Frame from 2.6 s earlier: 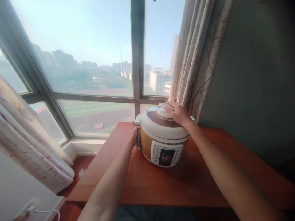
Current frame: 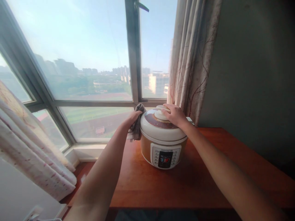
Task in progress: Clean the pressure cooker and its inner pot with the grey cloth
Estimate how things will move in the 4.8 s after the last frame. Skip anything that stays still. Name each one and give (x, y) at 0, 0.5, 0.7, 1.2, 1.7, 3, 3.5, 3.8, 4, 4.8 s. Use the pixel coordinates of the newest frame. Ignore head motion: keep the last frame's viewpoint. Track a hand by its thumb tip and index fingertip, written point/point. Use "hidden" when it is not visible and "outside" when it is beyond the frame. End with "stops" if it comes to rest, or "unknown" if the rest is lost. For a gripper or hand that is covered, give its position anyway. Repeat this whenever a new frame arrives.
grey cloth: (137, 123) (135, 128) (138, 131) (144, 143) (142, 126) (137, 126) stops
white and brown cooker lid: (163, 123) (163, 123) (163, 123) (163, 123) (164, 123) (165, 120) (180, 109) (212, 121) (223, 126) (216, 157)
left hand: (142, 113)/(142, 115) (134, 117)/(141, 117) unknown
right hand: (163, 110)/(162, 106) (163, 109)/(162, 106) (163, 109)/(162, 106) (163, 110)/(162, 105) (163, 110)/(162, 105) (157, 108)/(157, 103) (175, 94)/(176, 89) unknown

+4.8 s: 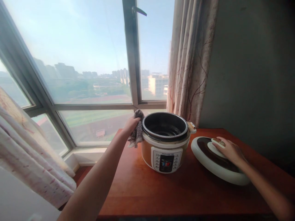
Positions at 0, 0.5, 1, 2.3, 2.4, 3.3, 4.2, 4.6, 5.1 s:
grey cloth: (137, 129) (137, 130) hidden (139, 127) (139, 127) (143, 120) (144, 116) (142, 108) (132, 116)
pressure cooker body: (165, 150) (165, 150) (165, 150) (165, 148) (165, 146) (164, 135) (164, 124) stops
black-lined inner pot: (165, 126) (165, 126) (165, 126) (164, 123) (164, 123) (164, 116) (164, 113) (164, 106) (168, 121)
right hand: (214, 143)/(216, 138) (211, 144)/(213, 140) (211, 145)/(214, 141) (183, 123)/(182, 124) (183, 122)/(182, 123) (179, 117)/(178, 116) (178, 113)/(178, 113) (180, 100)/(180, 97) (197, 109)/(194, 102)

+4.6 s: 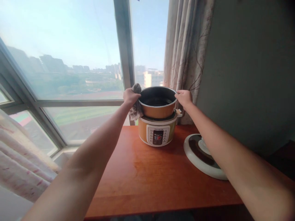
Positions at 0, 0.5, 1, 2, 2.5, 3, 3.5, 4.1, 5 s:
grey cloth: (136, 104) (122, 113) (126, 178) (128, 177) (126, 168) (120, 149) (157, 157) (162, 136) (163, 186)
black-lined inner pot: (158, 103) (160, 117) (162, 171) (159, 167) (155, 161) (154, 161) (155, 168) (154, 164) (154, 155)
left hand: (140, 98)/(138, 96) (128, 102)/(126, 97) (132, 156)/(133, 151) (133, 155)/(133, 149) (132, 149)/(134, 145) (121, 139)/(119, 137) (157, 144)/(157, 143) (158, 126)/(158, 124) (154, 194)/(165, 177)
right hand: (175, 96)/(175, 93) (191, 104)/(188, 97) (192, 160)/(188, 150) (184, 156)/(181, 148) (179, 151)/(178, 144) (179, 151)/(178, 144) (176, 151)/(174, 144) (179, 150)/(177, 143) (181, 150)/(178, 144)

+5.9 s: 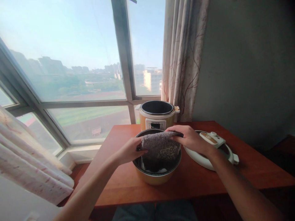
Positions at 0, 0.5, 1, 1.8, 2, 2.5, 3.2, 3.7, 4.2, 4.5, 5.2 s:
grey cloth: (160, 149) (165, 182) (158, 176) (171, 167) (168, 175) (159, 180) (165, 178) (161, 179) (165, 172) (164, 173) (160, 177)
black-lined inner pot: (157, 161) (157, 161) (155, 152) (152, 156) (155, 156) (158, 155) (155, 157) (158, 156) stops
left hand: (147, 151)/(151, 145) (144, 180)/(159, 175) (141, 178)/(147, 166) (139, 170)/(144, 174) (143, 174)/(149, 178) (140, 173)/(145, 176) (134, 167)/(142, 165) (143, 175)/(151, 173) (134, 157)/(141, 155) (128, 158)/(131, 155) (140, 161)/(136, 178)
right hand: (170, 137)/(165, 133) (188, 190)/(177, 188) (152, 189)/(151, 166) (175, 175)/(170, 165) (165, 186)/(168, 176) (149, 201)/(159, 183) (168, 191)/(167, 182) (148, 197)/(156, 182) (162, 188)/(165, 174) (159, 186)/(163, 174) (151, 193)/(159, 179)

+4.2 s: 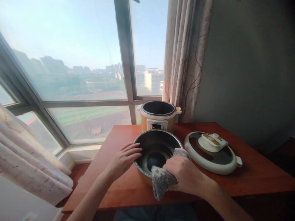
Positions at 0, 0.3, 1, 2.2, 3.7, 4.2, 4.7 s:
grey cloth: (167, 175) (166, 175) (162, 180) (160, 180) (160, 180) (168, 172) (166, 174)
left hand: (135, 158)/(143, 157) (129, 160)/(132, 156) (141, 163)/(138, 181) (145, 166)/(139, 182) (139, 176)/(147, 175) (133, 166)/(139, 172) (139, 175)/(152, 168)
right hand: (164, 192)/(167, 177) (161, 189)/(165, 177) (153, 197)/(161, 182) (155, 195)/(159, 184) (157, 197)/(159, 182) (171, 186)/(167, 173) (163, 189)/(166, 175)

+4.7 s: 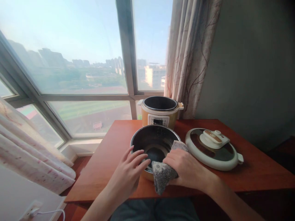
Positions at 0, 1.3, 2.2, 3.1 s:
grey cloth: (167, 169) (167, 177) (170, 178) (165, 180)
black-lined inner pot: (155, 150) (155, 156) (158, 156) (160, 154)
left hand: (139, 169)/(152, 163) (137, 173)/(148, 169) (132, 151)/(136, 156) (142, 171)/(148, 178)
right hand: (164, 184)/(167, 170) (163, 193)/(169, 179) (168, 197)/(170, 179) (160, 202)/(167, 182)

